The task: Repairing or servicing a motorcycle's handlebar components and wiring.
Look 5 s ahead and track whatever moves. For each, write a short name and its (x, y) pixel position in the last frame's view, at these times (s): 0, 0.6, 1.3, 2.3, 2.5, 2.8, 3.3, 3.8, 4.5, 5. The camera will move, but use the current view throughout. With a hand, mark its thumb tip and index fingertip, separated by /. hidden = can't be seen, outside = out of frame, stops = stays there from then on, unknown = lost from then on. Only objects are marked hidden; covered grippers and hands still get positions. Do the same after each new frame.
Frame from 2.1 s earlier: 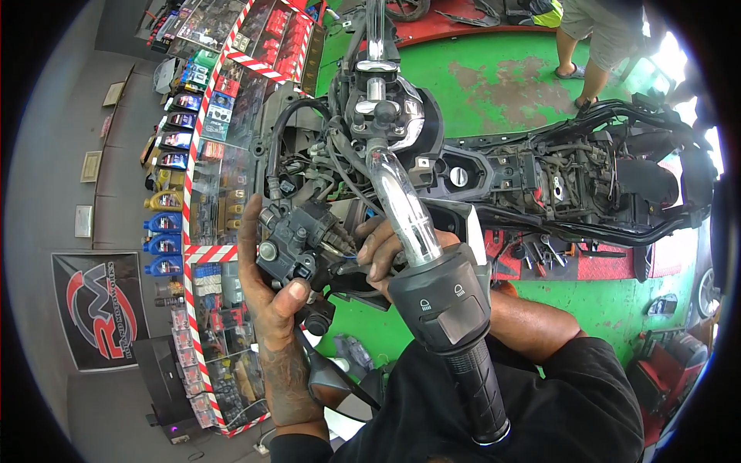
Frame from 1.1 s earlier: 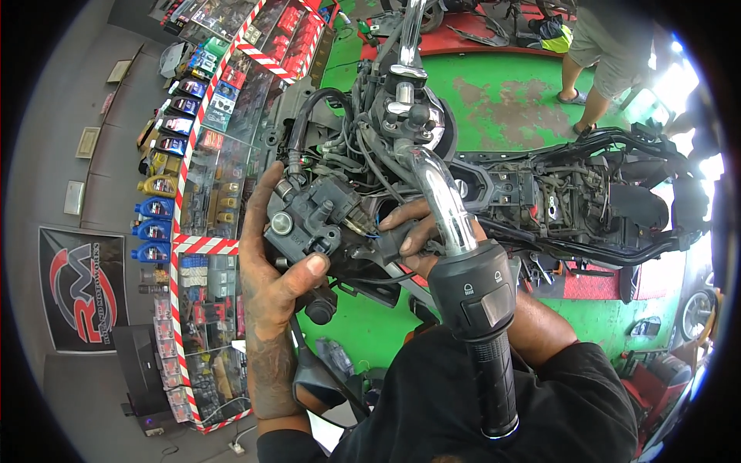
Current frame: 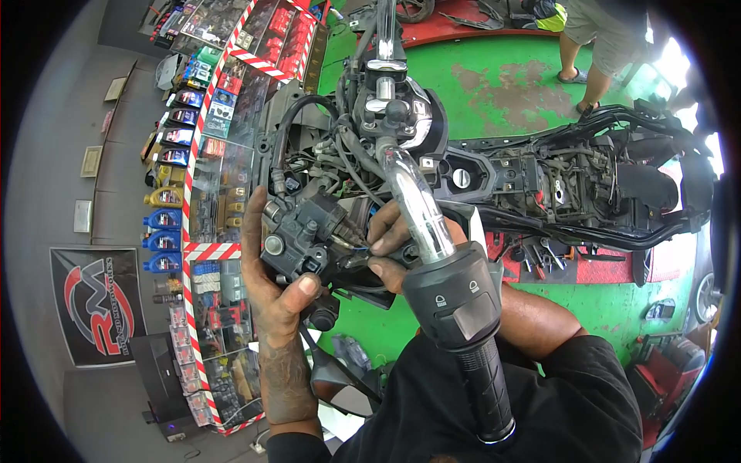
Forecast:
black brake master cylinder with silver lever and mirror: (298, 241) (299, 242) (300, 243) (295, 215) (296, 207) (297, 191) (299, 181) (311, 180) (288, 173) (297, 189)
brake switch wires with connectors and black rubber boot: (391, 253) (393, 253) (396, 253) (396, 230) (404, 216) (410, 198) (412, 189) (412, 183) (399, 184) (407, 185)
left hand: (317, 277)/(262, 189) (317, 281)/(264, 191) (323, 282)/(263, 190) (321, 245)/(265, 164) (320, 232)/(268, 156) (316, 229)/(278, 151) (316, 224)/(286, 142) (325, 222)/(289, 142) (310, 217)/(279, 136) (316, 228)/(278, 144)
right hand: (373, 271)/(372, 239) (380, 276)/(382, 252) (386, 269)/(383, 251) (361, 235)/(370, 212) (369, 220)/(380, 201) (363, 200)/(382, 178) (375, 197)/(386, 177) (375, 196)/(381, 178) (375, 222)/(384, 187) (363, 197)/(371, 172)

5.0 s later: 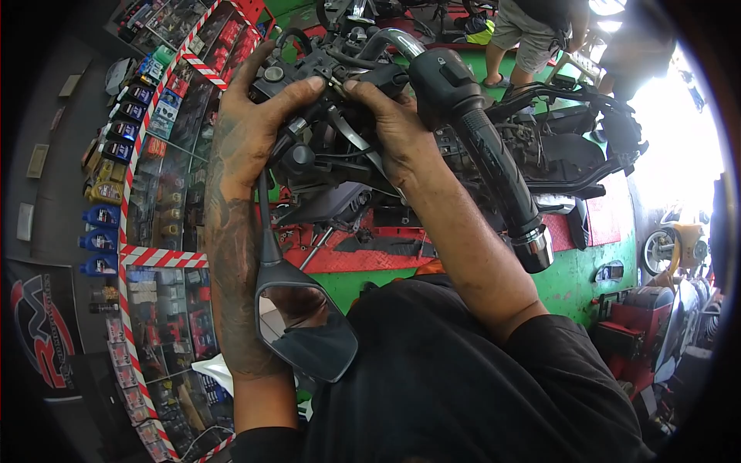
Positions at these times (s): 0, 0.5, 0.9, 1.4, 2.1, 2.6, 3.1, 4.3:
black brake master cylinder with silver lever and mirror: (294, 73) (294, 77) (292, 86) (292, 81) (288, 83) stops
brake switch wires with connectors and black rubber boot: (380, 81) (382, 86) (377, 88) (371, 86) (383, 93) (384, 92) (382, 90) (386, 97)
right hand: (347, 83)/(348, 79) (348, 91)/(348, 86) (345, 101)/(345, 96) (336, 100)/(345, 96) (361, 108)/(361, 92) (359, 107)/(362, 90) (349, 107)/(350, 88) (340, 106)/(346, 95)

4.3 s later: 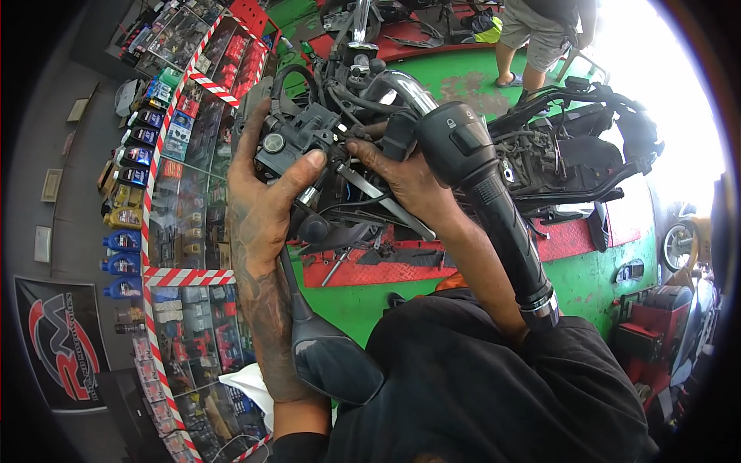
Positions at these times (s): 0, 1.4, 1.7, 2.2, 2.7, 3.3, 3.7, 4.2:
black brake master cylinder with silver lever and mirror: (295, 139) (307, 150) (307, 152) (293, 148) (279, 141) (278, 149) stops
brake switch wires with connectors and black rubber boot: (396, 137) (405, 142) (402, 146) (412, 149) (413, 152) (426, 148) (433, 144) (423, 146)
left hand: (318, 151)/(274, 106) (333, 165)/(285, 113) (330, 170)/(283, 118) (295, 159)/(251, 124) (299, 157)/(257, 103) (300, 169)/(261, 107) (301, 170)/(261, 107) (305, 174)/(266, 110)
right hand: (349, 151)/(355, 135) (366, 160)/(373, 133) (365, 166)/(368, 138) (393, 174)/(382, 156) (375, 181)/(380, 168) (374, 200)/(382, 162) (415, 166)/(409, 149) (380, 165)/(383, 157)

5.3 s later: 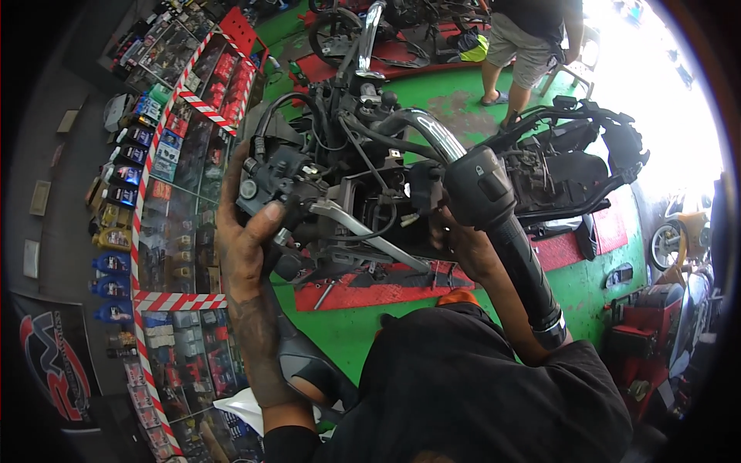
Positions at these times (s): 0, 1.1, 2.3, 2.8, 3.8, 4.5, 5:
black brake master cylinder with silver lever and mirror: (271, 185) (220, 163) (252, 186) (280, 206) (225, 214) stops
thin black cable: (367, 164) (367, 164) (367, 164) (367, 164) (310, 180) (304, 180) (307, 175)
left hand: (282, 203)/(252, 142) (191, 156)/(232, 136) (214, 199)/(245, 161) (243, 228)/(261, 214) (321, 160)/(326, 148) (328, 163)/(336, 150) (321, 160)/(329, 151)
right hand: (445, 216)/(431, 201) (399, 245)/(406, 231) (284, 228)/(271, 196) (270, 248)/(257, 233) (346, 171)/(349, 147) (343, 165)/(348, 136) (340, 153)/(350, 144)

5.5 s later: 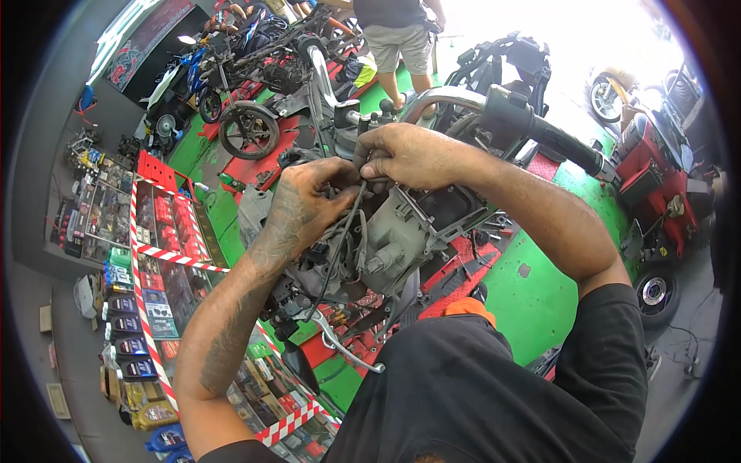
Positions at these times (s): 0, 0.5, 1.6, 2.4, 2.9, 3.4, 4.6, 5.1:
black brake master cylinder with silver lever and mirror: (289, 303) (289, 303) (289, 303) (289, 303) (261, 292) (271, 281) (232, 274) (232, 274)
thin black cable: (358, 201) (362, 200) (303, 194) (267, 210) (278, 227) (278, 227) hidden hidden
left hand: (354, 190)/(353, 177) (355, 193)/(353, 179) (321, 177)/(319, 186) (295, 173)/(289, 187) (250, 280)/(231, 244) (295, 309)/(253, 258) outside (310, 440)/(306, 434)
right hand: (366, 172)/(368, 169) (366, 171)/(371, 170) (374, 184)/(366, 157) (314, 363)/(304, 304) (305, 347)/(292, 296) (313, 352)/(301, 316) (393, 386)/(394, 392) (394, 385)/(399, 377)

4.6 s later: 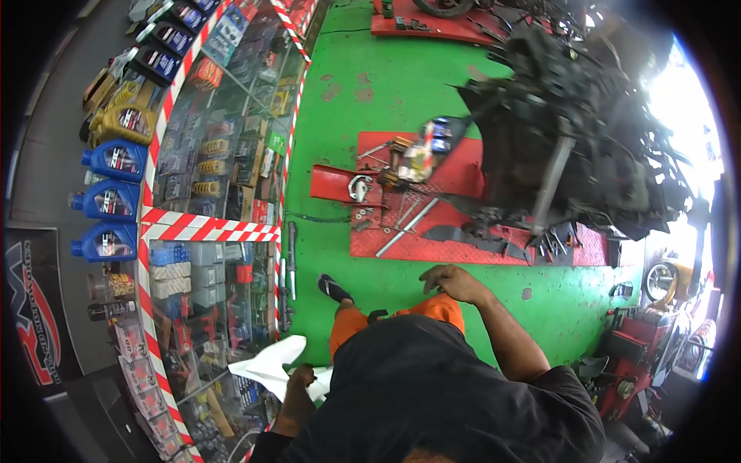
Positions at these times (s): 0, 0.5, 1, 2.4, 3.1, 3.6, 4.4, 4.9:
black brake master cylinder with silver lever and mirror: (527, 58) (527, 58) (527, 58) (527, 58) (527, 58) (527, 58) (566, 133) (573, 119)
black brake master cylinder with silver lever and mirror: hidden hidden hidden (527, 86) (538, 95) (557, 81) (631, 16) (685, 131)
left hand: (319, 375)/(321, 368) (261, 262)/(261, 254) (270, 140)/(274, 143) (504, 41)/(506, 50) (513, 67)/(516, 81) (536, 59)/(530, 61) outside/(609, 2) (690, 109)/(695, 119)
right hand: (437, 280)/(430, 286) (397, 278)/(404, 275) (353, 222)/(358, 217) (457, 63)/(464, 73) (574, 82)/(578, 108) (594, 83)/(597, 103) (543, 118)/(569, 163) (563, 94)/(573, 150)

